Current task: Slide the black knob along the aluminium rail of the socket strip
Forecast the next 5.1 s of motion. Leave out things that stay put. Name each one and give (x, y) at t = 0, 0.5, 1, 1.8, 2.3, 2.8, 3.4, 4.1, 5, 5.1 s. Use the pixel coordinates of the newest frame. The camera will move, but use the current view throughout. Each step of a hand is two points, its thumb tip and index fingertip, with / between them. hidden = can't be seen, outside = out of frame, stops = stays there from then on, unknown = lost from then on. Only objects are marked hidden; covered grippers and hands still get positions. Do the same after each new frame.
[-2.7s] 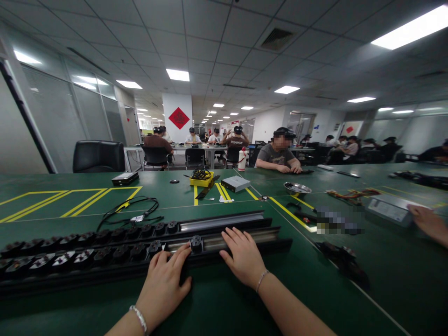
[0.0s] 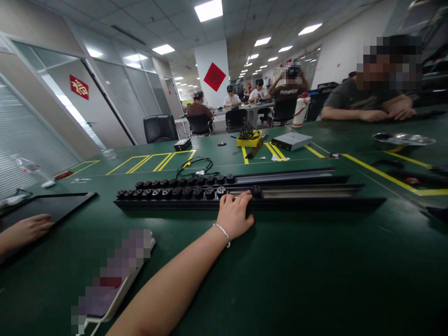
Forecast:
left hand: (252, 216)/(254, 197) (253, 216)/(254, 197) (250, 215)/(253, 197) (248, 215)/(253, 198) (249, 215)/(253, 198) (249, 215)/(254, 196) (247, 213)/(249, 201) (246, 210)/(247, 203) stops

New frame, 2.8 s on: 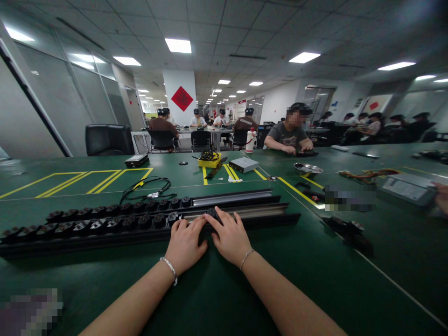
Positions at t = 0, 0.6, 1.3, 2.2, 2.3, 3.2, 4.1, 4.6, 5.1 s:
left hand: (203, 240)/(208, 219) (201, 239)/(203, 224) stops

